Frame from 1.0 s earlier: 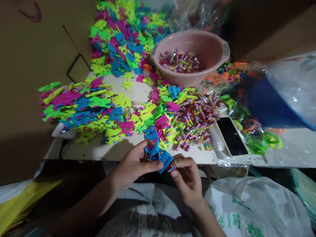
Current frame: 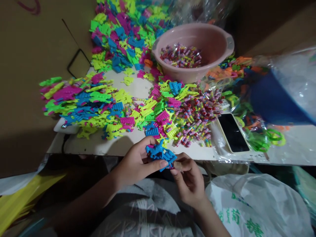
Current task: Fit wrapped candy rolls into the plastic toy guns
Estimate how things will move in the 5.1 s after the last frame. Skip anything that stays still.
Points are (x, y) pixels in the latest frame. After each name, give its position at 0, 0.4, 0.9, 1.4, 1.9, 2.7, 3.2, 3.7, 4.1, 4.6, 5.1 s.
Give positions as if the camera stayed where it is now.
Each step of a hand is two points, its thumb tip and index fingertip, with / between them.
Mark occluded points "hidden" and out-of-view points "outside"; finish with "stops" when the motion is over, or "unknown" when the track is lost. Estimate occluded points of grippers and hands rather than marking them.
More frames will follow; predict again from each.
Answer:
blue plastic toy gun: (161, 155) (160, 154) (156, 149) (78, 92) hidden hidden hidden hidden hidden hidden hidden
wrapped candy roll: (171, 167) (168, 166) (168, 158) hidden hidden hidden hidden hidden hidden hidden hidden
left hand: (169, 163)/(157, 151) (169, 160)/(156, 154) (154, 147)/(150, 144) (79, 89)/(82, 83) (136, 121)/(143, 107) (130, 114)/(137, 113) (130, 116)/(135, 108) (137, 125)/(147, 109) (133, 111)/(139, 105) (140, 101)/(140, 98) (138, 119)/(148, 97)
right hand: (172, 170)/(174, 174) (173, 170)/(172, 174) (171, 157)/(171, 153) (189, 151)/(185, 143) (154, 131)/(150, 126) (149, 125)/(145, 121) (146, 127)/(143, 121) (153, 123)/(148, 121) (153, 121)/(150, 119) stops

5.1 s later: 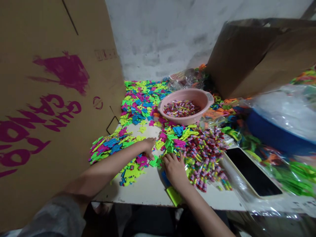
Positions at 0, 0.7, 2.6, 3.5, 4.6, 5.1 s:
yellow plastic toy gun: hidden hidden hidden (164, 188) (174, 192) (165, 189)
wrapped candy roll: hidden hidden hidden hidden (184, 196) (176, 197)
left hand: (152, 161)/(159, 140) (154, 159)/(153, 150) (165, 128)/(164, 128) (164, 188)/(162, 181) (176, 194)/(175, 194) (170, 194)/(164, 191)
right hand: (166, 162)/(162, 161) (157, 154)/(153, 145) (195, 213)/(187, 211) (195, 187)/(189, 183) (185, 197)/(186, 203) (174, 199)/(176, 199)

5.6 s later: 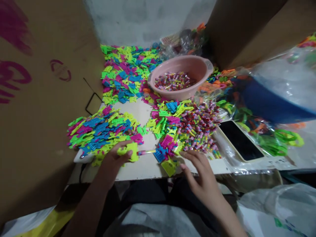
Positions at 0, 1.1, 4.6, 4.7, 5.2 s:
left hand: (132, 150)/(131, 144) (157, 174)/(155, 167) unknown
right hand: (182, 164)/(178, 154) (162, 181)/(155, 166) (193, 153)/(182, 149) (193, 154)/(182, 150) (193, 155)/(189, 146)

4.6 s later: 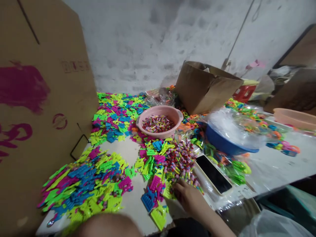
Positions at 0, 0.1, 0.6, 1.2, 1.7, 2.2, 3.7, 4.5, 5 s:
magenta plastic toy gun: hidden hidden hidden (152, 202) (156, 221) (159, 229) (146, 233) outside outside
wrapped candy roll: hidden hidden hidden (168, 206) (169, 216) (169, 220) (159, 226) outside outside
right hand: (181, 193)/(171, 191) (181, 195)/(172, 191) (181, 195)/(176, 186) (172, 208)/(165, 194) (172, 221)/(169, 222) (174, 224)/(173, 229) (163, 231)/(164, 233) outside outside

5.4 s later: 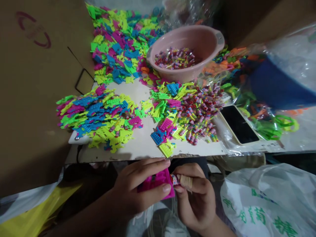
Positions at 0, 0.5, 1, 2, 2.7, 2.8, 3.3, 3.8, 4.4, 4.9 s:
magenta plastic toy gun: (159, 184) (157, 185) (157, 186) (105, 126) stops
magenta plastic toy gun: (166, 124) (166, 124) (166, 124) (166, 124) (166, 123) (164, 122) (164, 129) (164, 134) (166, 144) (163, 147)
wrapped candy roll: hidden hidden hidden hidden hidden hidden (181, 140) (177, 142) (176, 150) (171, 154)
left hand: (163, 183)/(170, 171) (160, 187)/(166, 185) (159, 190)/(167, 189) (108, 126)/(112, 121) (166, 126)/(167, 117) (165, 123)/(166, 116) (167, 130)/(163, 126) (172, 138)/(167, 133) (173, 146)/(170, 143) (170, 150)/(164, 147)
right hand: (180, 183)/(178, 185) (175, 185)/(173, 186) (174, 186)/(171, 186) (180, 151)/(179, 143) (179, 127)/(177, 128) (179, 124)/(178, 125) (183, 143)/(187, 149) (180, 144)/(175, 140) (179, 149)/(176, 151) (172, 156)/(174, 162)

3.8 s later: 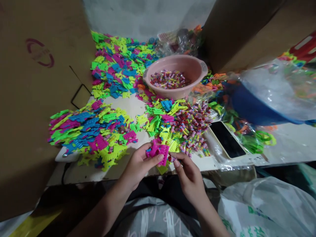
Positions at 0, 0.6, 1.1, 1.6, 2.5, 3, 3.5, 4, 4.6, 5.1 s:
magenta plastic toy gun: (159, 152) (161, 162) (158, 165) (123, 138) hidden hidden hidden hidden hidden hidden
wrapped candy roll: (171, 159) (171, 167) (166, 171) hidden hidden hidden hidden hidden hidden hidden
green plastic toy gun: hidden hidden hidden hidden (152, 126) (154, 125) (160, 147) (163, 153) (164, 158) (155, 161)
wrapped candy roll: hidden hidden hidden hidden (182, 152) (174, 158) (171, 156) (172, 160) (172, 167) (164, 169)
left hand: (166, 155)/(162, 150) (168, 163)/(165, 160) (165, 167)/(159, 165) (123, 141)/(128, 132) (145, 133)/(149, 124) (151, 129)/(149, 116) (166, 155)/(164, 148) (168, 156)/(165, 153) (169, 161)/(163, 159) (160, 165)/(155, 164)
right hand: (174, 161)/(169, 156) (173, 167)/(171, 168) (167, 174)/(169, 180) (179, 155)/(174, 149) (182, 155)/(179, 152) (175, 161)/(171, 157) (173, 160)/(170, 156) (172, 162)/(169, 159) (171, 169)/(170, 171) (164, 171)/(163, 172)

